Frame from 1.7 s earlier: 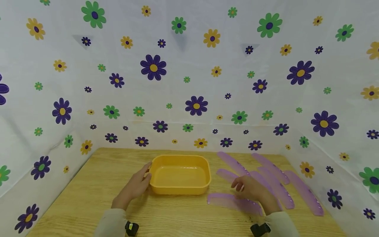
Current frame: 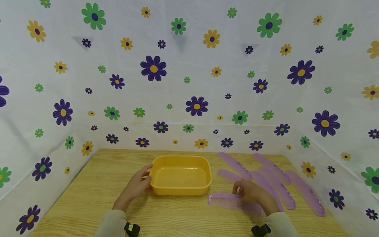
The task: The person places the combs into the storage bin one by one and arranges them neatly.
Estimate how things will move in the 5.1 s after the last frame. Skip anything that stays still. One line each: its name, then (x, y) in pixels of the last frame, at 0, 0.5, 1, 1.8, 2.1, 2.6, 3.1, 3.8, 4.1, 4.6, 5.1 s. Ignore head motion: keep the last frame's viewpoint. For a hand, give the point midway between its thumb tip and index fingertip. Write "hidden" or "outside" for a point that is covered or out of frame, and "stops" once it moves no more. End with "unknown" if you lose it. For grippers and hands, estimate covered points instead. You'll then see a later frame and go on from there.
translucent purple comb: (236, 201) (235, 201) (234, 198) (232, 196) (231, 193) (230, 185) (226, 180) (217, 176) (214, 174) (208, 172) (202, 171)
right hand: (236, 195) (235, 193) (234, 188) (231, 186) (229, 183) (227, 174) (222, 169) (214, 165) (211, 165) (206, 163) (202, 164)

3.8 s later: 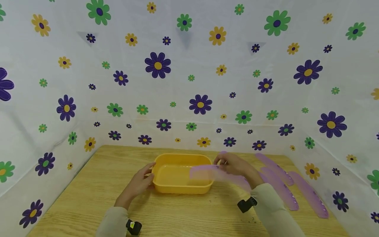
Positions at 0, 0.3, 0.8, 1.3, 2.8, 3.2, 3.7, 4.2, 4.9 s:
translucent purple comb: (220, 175) (217, 174) (211, 171) (205, 170) (189, 171) (188, 173) (186, 176) (185, 178) (183, 179)
right hand: (217, 165) (214, 164) (209, 162) (205, 163) (191, 162) (189, 165) (189, 169) (187, 171) (186, 173)

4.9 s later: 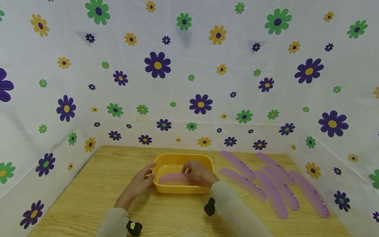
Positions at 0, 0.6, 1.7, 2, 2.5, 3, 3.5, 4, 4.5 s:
right hand: (186, 174) (186, 175) (203, 168) (215, 166) (230, 172) (240, 174) (244, 176) (244, 179) (244, 180)

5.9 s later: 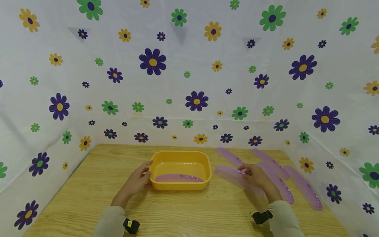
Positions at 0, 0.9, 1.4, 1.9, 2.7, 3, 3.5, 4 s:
translucent purple comb: (240, 178) (242, 177) (243, 177) (241, 176) (239, 171) (239, 168) (237, 164) (229, 161)
right hand: (240, 172) (242, 169) (243, 168) (241, 168) (238, 163) (238, 161) (234, 157) (228, 156)

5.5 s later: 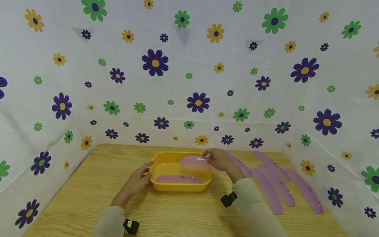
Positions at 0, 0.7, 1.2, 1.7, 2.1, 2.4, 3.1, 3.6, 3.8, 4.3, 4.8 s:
translucent purple comb: (207, 165) (199, 165) (195, 165) (192, 164) (189, 163) (187, 163) (184, 165) (182, 167) (181, 167) stops
right hand: (206, 158) (199, 159) (194, 157) (190, 156) (188, 156) (187, 156) (184, 159) stops

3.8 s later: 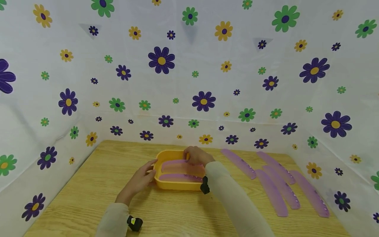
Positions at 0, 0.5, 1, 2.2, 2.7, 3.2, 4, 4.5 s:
right hand: (188, 161) (187, 161) (187, 159) (230, 166) (249, 171) (256, 173) (264, 177) (267, 180)

